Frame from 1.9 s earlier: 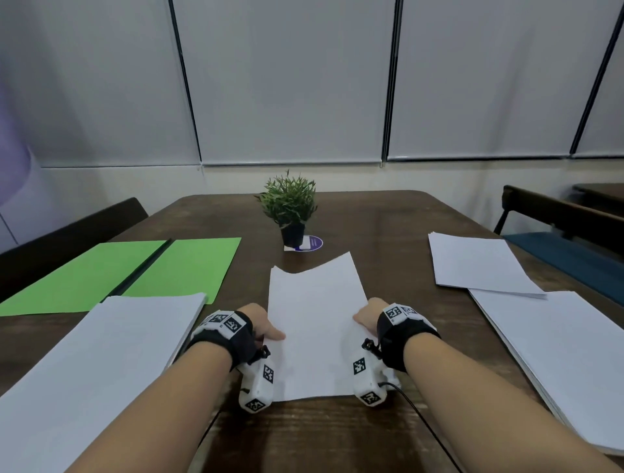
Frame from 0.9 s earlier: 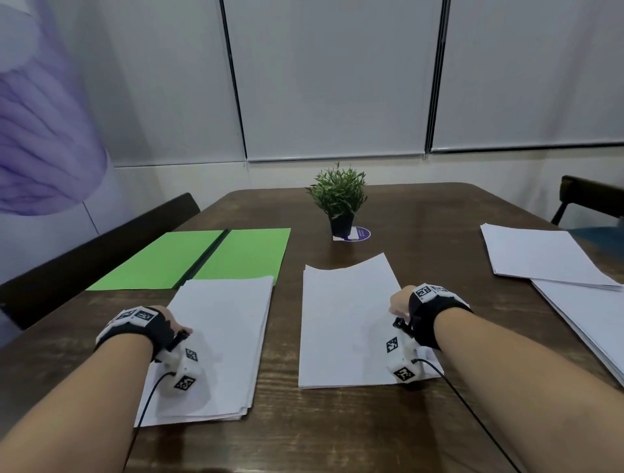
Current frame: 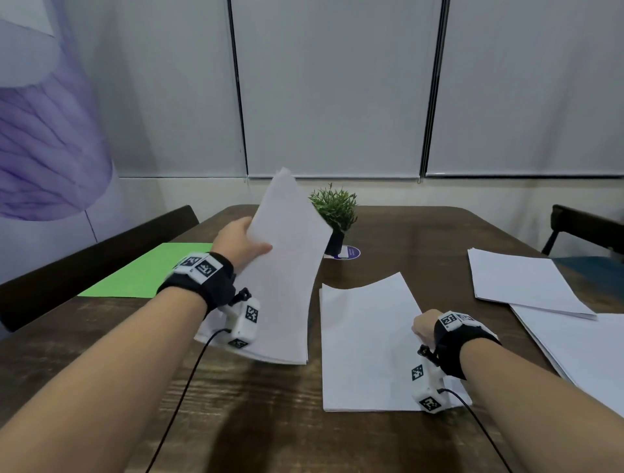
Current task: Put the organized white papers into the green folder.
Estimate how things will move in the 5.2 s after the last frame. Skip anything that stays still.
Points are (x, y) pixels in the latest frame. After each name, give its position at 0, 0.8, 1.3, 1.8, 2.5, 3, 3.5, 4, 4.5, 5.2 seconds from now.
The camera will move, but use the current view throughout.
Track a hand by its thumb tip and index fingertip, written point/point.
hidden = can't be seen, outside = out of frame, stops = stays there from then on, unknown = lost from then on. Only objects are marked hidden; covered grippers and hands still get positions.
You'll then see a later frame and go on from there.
stack of white papers: (373, 341) (365, 343) (348, 222) (349, 249) (349, 251) (347, 245) stops
stack of white papers: (278, 273) (366, 331) hidden hidden hidden hidden hidden hidden hidden hidden
left hand: (271, 247)/(263, 231) (331, 313)/(314, 316) (318, 225)/(298, 214) (326, 199)/(284, 175) (319, 182)/(313, 168) (306, 196)/(299, 195) (315, 216)/(300, 208) (312, 194)/(285, 168) (307, 236)/(307, 235) (312, 294)/(300, 284)
right hand: (423, 345)/(426, 341) (397, 335)/(401, 320) (399, 254)/(394, 229) (381, 219)/(396, 201) (386, 193)/(394, 168) (381, 219)/(396, 204) (376, 242)/(388, 230) (375, 224)/(401, 193) (372, 259)/(385, 241) (380, 275)/(388, 268)

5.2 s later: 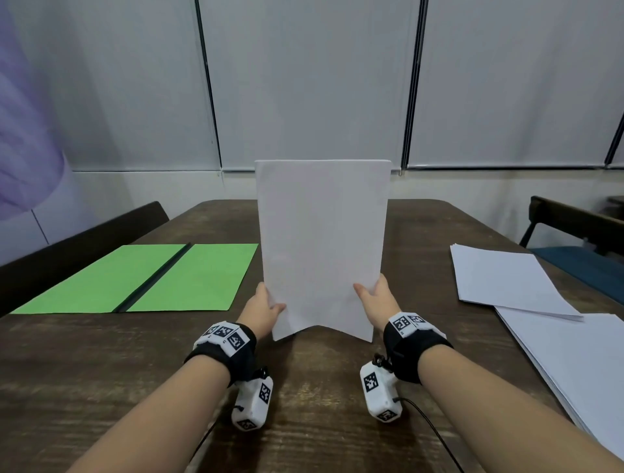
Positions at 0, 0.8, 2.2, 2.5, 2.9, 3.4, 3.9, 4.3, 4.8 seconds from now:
stack of white papers: (322, 246) (312, 326) (292, 311) (292, 311) (292, 311) (292, 311) (292, 311) (307, 324) (325, 341)
stack of white papers: (506, 279) (506, 279) (504, 277) (498, 269) (467, 212) (437, 245) (354, 248) (315, 333) hidden
left hand: (283, 304)/(270, 293) (269, 369)/(252, 363) (470, 289)/(458, 293) (466, 286)/(449, 292) (444, 235)/(417, 243) (406, 264)/(391, 247) (310, 243)/(309, 240) (277, 309)/(272, 312) (291, 334)/(277, 331)
right hand: (358, 282)/(367, 273) (350, 329)/(360, 337) (537, 293)/(544, 292) (534, 279)/(540, 274) (505, 245)/(509, 230) (440, 270)/(455, 254) (388, 242)/(390, 235) (350, 318)/(352, 326) (359, 318)/(370, 322)

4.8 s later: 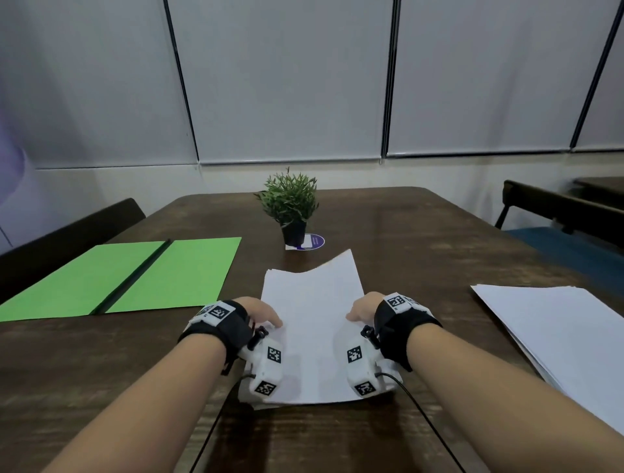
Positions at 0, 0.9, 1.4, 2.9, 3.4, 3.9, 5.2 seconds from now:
stack of white papers: (314, 330) (330, 226) (329, 242) (329, 237) (326, 235) (323, 248) (320, 229)
left hand: (280, 324)/(265, 322) (289, 186)/(247, 155) (289, 204)/(267, 181) (280, 180)/(261, 171) (277, 197)/(278, 195) (276, 209)/(271, 204) (278, 237)/(273, 241)
right hand: (346, 304)/(357, 308) (367, 203)/(398, 170) (371, 200)/(380, 186) (372, 177)/(378, 166) (371, 181)/(384, 176) (363, 199)/(367, 196) (352, 234)/(361, 234)

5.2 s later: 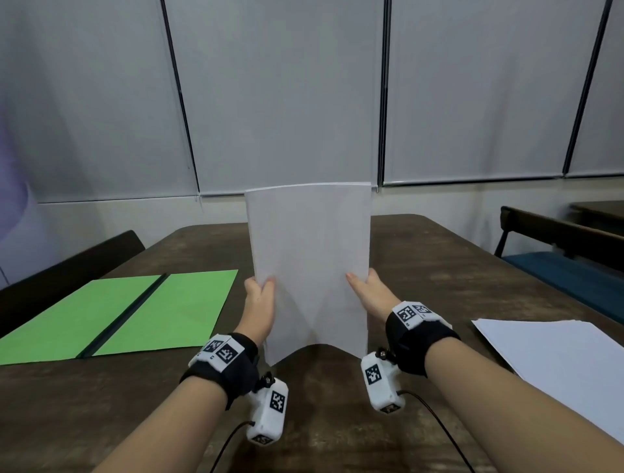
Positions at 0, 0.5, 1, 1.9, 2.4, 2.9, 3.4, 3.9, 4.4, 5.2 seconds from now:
stack of white papers: (312, 268) (314, 346) (313, 368) (341, 382) (341, 382) (341, 382) (341, 382) (341, 382) (341, 382) (325, 395)
stack of white papers: (564, 366) (564, 366) (564, 366) (564, 366) outside outside (518, 357) (321, 358) (316, 370) hidden
left hand: (270, 276)/(265, 279) (275, 336)/(277, 344) (278, 372)/(263, 376) (559, 391)/(529, 388) (548, 388)/(520, 391) (530, 416)/(499, 401) (419, 349)/(402, 334) (294, 366)/(266, 355) (284, 378)/(259, 371) (286, 381)/(269, 379)
right hand: (345, 271)/(356, 269) (349, 317)/(354, 325) (350, 349)/(356, 347) outside outside (615, 397)/outside (505, 321)/(518, 306) (361, 341)/(369, 344) (355, 364)/(362, 361) (367, 354)/(370, 353)

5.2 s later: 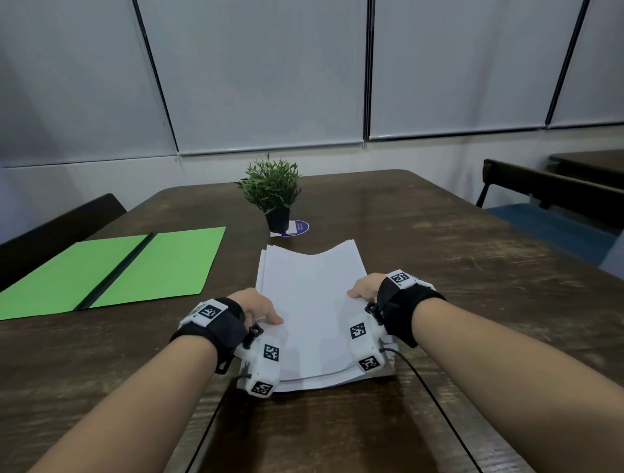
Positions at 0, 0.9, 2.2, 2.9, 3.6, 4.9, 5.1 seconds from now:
stack of white papers: (314, 317) (299, 215) (301, 218) (308, 219) (362, 277) (396, 275) (396, 275)
left hand: (278, 317)/(262, 316) (264, 171)/(209, 139) (266, 195)/(246, 187) (272, 253)/(262, 245) (331, 289)/(322, 282) (192, 260)/(176, 278) (182, 281)/(147, 280)
right hand: (352, 291)/(356, 291) (333, 168)/(376, 118) (336, 175)/(351, 159) (343, 239)/(355, 236) (392, 260)/(401, 268) (294, 250)/(325, 239) (256, 283)/(286, 255)

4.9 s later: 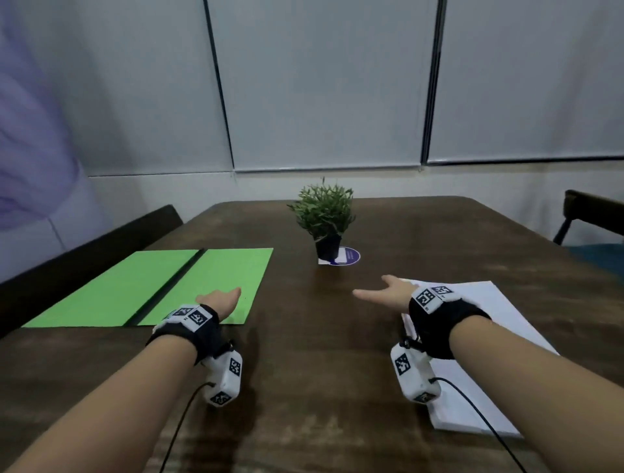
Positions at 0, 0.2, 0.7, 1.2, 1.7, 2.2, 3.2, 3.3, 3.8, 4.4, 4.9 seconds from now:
stack of white papers: (483, 336) (483, 336) (483, 336) (483, 336) (466, 348) (468, 345) (461, 346) (466, 338) (427, 254) (337, 245) (340, 257)
open green folder: (168, 285) (168, 283) (195, 298) (270, 336) (264, 335) stops
left hand: (240, 287)/(221, 303) (227, 307)/(194, 300) (272, 334)/(245, 330) (394, 345)/(358, 347) (437, 354)/(422, 356) (437, 350)/(417, 352) (426, 360)/(420, 355) (432, 359)/(423, 356) (398, 261)/(377, 246) (278, 219)/(267, 210) (306, 240)/(270, 192)
right hand: (350, 291)/(384, 278) (303, 322)/(336, 290) (331, 286)/(360, 273) (499, 342)/(532, 359) (517, 359)/(529, 362) (523, 339)/(536, 340) (511, 334)/(530, 338) (515, 330)/(522, 324) (497, 270)/(501, 247) (372, 248)/(396, 226) (376, 234)/(387, 217)

